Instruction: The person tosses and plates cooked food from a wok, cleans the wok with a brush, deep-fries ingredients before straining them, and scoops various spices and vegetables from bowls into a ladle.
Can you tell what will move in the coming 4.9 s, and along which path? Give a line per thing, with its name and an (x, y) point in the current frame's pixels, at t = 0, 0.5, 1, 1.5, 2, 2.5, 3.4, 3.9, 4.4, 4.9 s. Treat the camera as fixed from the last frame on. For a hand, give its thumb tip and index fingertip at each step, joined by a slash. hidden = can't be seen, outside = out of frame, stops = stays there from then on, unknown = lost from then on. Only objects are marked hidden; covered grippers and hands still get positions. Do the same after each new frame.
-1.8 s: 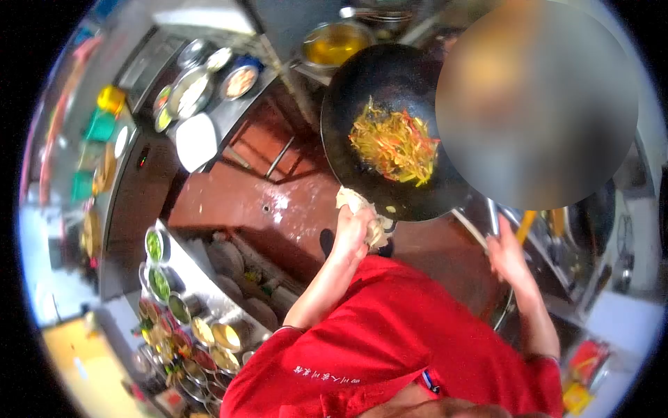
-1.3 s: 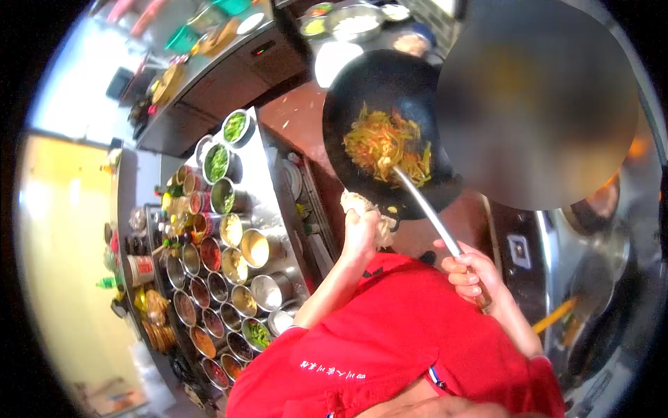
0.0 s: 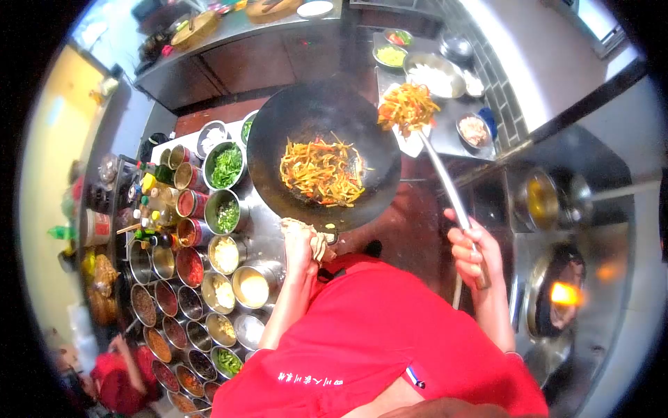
black wok: (324, 157) (309, 136) (296, 121) (297, 121) (294, 121) (302, 121) (305, 117) (299, 112) stops
long-handled steel ladle: (438, 170) (418, 145) (415, 126) (339, 125) (361, 124) (318, 172) (416, 147) (408, 123) (320, 118) (356, 147)
beige cloth: (308, 238) (292, 213) (276, 193) (279, 191) (278, 188) (285, 185) (285, 183) (279, 179) (279, 175) (278, 172)
left hand: (311, 232)/(309, 226) (296, 206)/(294, 200) (279, 186)/(278, 180) (284, 185)/(277, 179) (283, 180)/(275, 177) (291, 178)/(281, 167) (288, 179)/(281, 168) (284, 172)/(278, 166) (286, 170)/(275, 163) (286, 166)/(274, 160)
right hand: (470, 232)/(452, 211) (407, 190)/(410, 181) (410, 182)/(422, 166) (372, 190)/(372, 162) (388, 185)/(388, 159) (358, 208)/(341, 202) (412, 204)/(421, 186) (407, 177)/(417, 158) (363, 177)/(353, 147) (376, 199)/(379, 177)

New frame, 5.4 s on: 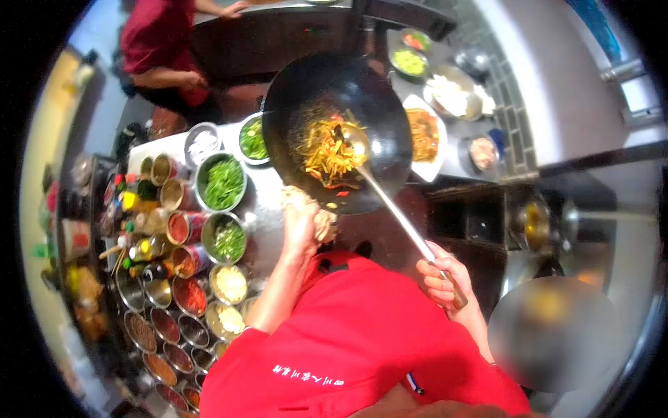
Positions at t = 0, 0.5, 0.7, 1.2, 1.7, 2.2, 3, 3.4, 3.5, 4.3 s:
black wok: (337, 134) (339, 129) (336, 130) (327, 128) (329, 128) (378, 119) (416, 118) (417, 105) (417, 104) (410, 102)
long-handled steel ladle: (391, 206) (447, 166) (443, 157) (446, 153) (444, 156) (408, 178) (446, 172) (460, 155) (467, 150) (472, 151)
beige cloth: (310, 212) (309, 206) (307, 209) (296, 208) (300, 211) (348, 206) (388, 196) (383, 184) (384, 184) (376, 180)
left hand: (316, 205)/(307, 198) (315, 200)/(306, 189) (313, 200)/(307, 196) (307, 198)/(299, 196) (309, 207)/(310, 195) (354, 203)/(348, 193) (392, 189)/(384, 184) (386, 180)/(382, 174) (388, 177)/(383, 170) (376, 172)/(367, 166)
right hand: (440, 261)/(421, 241) (445, 216)/(453, 191) (440, 213)/(450, 190) (452, 211)/(459, 183) (457, 217)/(460, 187) (465, 239)/(454, 214) (497, 213)/(486, 193) (513, 186)/(500, 173) (520, 180)/(508, 169) (522, 186)/(511, 175)

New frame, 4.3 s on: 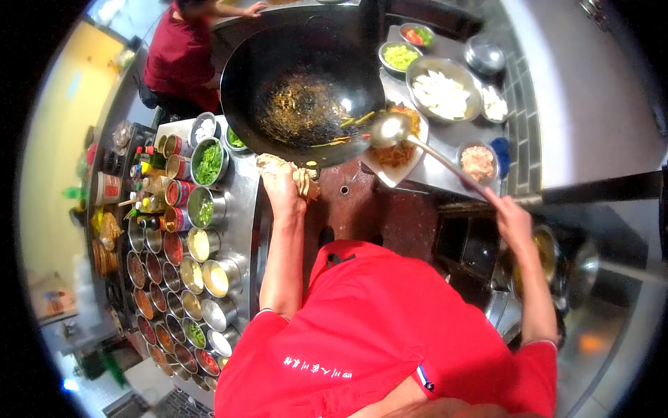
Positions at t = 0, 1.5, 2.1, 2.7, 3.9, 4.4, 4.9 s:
black wok: (303, 96) (393, 271) (517, 374) (531, 365) stops
long-handled steel ladle: (436, 156) (466, 286) (507, 408) outside outside outside outside
beige cloth: (290, 175) (311, 321) (480, 385) (512, 371) (378, 312) (437, 307) (420, 317)
left hand: (291, 166)/(282, 161) (316, 319)/(316, 315) (486, 386)/(488, 380) (517, 376)/(514, 373) (397, 311)/(391, 308) (442, 311)/(436, 308) (429, 320)/(423, 318)
right hand: (505, 210)/(486, 191) (411, 371)/(430, 359) (490, 416)/(492, 413) outside outside outside outside

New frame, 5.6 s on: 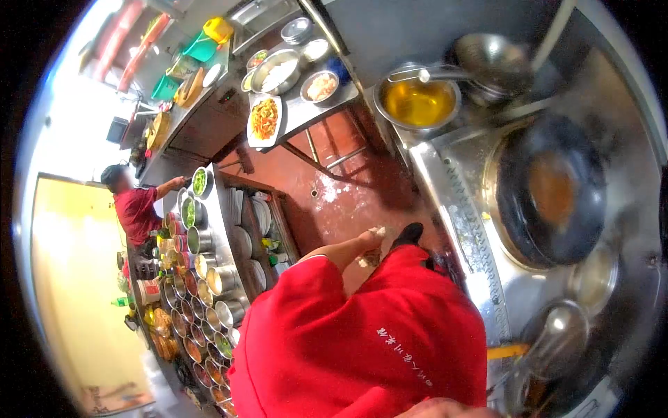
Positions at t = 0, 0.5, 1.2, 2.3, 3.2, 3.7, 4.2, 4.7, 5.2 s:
beige cloth: (374, 247) (373, 254) (347, 262) (347, 253) (346, 250) (351, 240) (350, 240) (345, 239) (347, 235)
bamboo wok brush: (534, 395) (584, 364) (557, 194) (553, 227) (551, 224) (567, 233) (541, 211) (556, 185) (551, 202)
left hand: (384, 240)/(385, 237) (387, 237)/(383, 245) (357, 251)/(357, 249) (353, 252)/(353, 252) (354, 246)/(352, 251) (357, 245)/(357, 249) (357, 242)/(355, 245) (351, 240)/(350, 242) (355, 231)/(356, 237)
right hand: (521, 380)/(535, 373) (559, 407)/(578, 392) (565, 233)/(566, 207) (569, 248)/(568, 218) (563, 252)/(565, 222) (573, 269)/(580, 239) (551, 256)/(560, 228) (559, 219)/(567, 194) (562, 244)/(564, 215)

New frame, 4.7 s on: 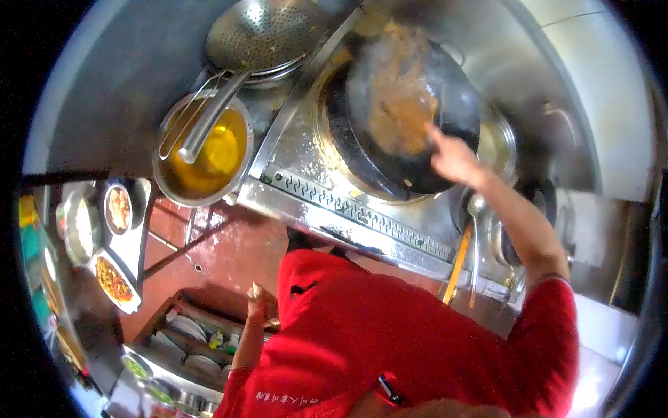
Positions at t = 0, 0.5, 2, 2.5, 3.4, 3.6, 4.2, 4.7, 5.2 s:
bamboo wok brush: (413, 122) (419, 144) (420, 130) (428, 138) (423, 107) (444, 157) (414, 154) (449, 131) (432, 95)
right hand: (439, 158)/(432, 124) (457, 183)/(441, 149) (447, 167)/(438, 133) (460, 185)/(446, 149) (441, 148)/(436, 113) (474, 190)/(459, 155) (441, 187)/(428, 147) (468, 162)/(460, 131) (446, 141)/(446, 109)

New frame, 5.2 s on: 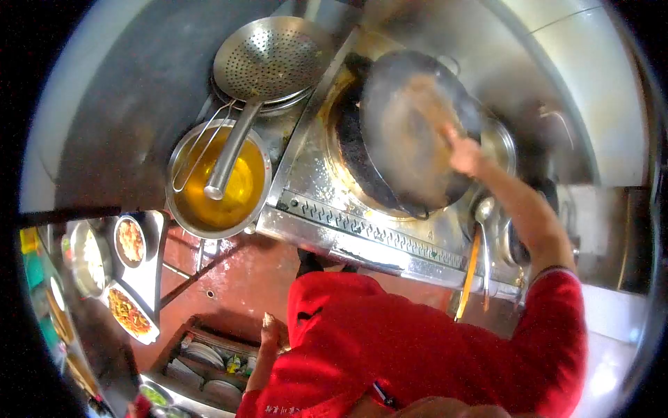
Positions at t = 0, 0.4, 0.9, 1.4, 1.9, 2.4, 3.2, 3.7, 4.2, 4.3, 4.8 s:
black wok: (421, 130) (421, 130) (421, 130) (424, 134) (420, 138) (438, 146) (443, 149) (419, 135) stops
long-handled steel ladle: (485, 249) (485, 249) (485, 249) (485, 249) (494, 229) (411, 194) (441, 183) (502, 174) (512, 191) (512, 195) (494, 205)
beige cloth: (271, 324) (256, 305) (255, 309) (396, 223) (402, 219) (416, 245) (418, 232) (393, 213) (401, 215) stops
bamboo wok brush: (436, 113) (414, 173) (323, 188) (334, 197) stops
left hand: (273, 317)/(277, 321) (261, 308)/(258, 302) (254, 308)/(249, 296) (389, 207)/(400, 210) (408, 207)/(407, 206) (428, 234)/(423, 223) (427, 222)/(424, 219) (400, 198)/(401, 194) (407, 201)/(405, 200) stops
right hand: (453, 158)/(451, 126) (431, 242)/(442, 195) (344, 253)/(347, 216) (480, 287)/(485, 284) (478, 297)/(483, 289) (421, 284)/(425, 276) (443, 268)/(445, 259) (509, 191)/(510, 195) (527, 243)/(523, 233) (525, 259)/(523, 247) (484, 276)/(494, 260)

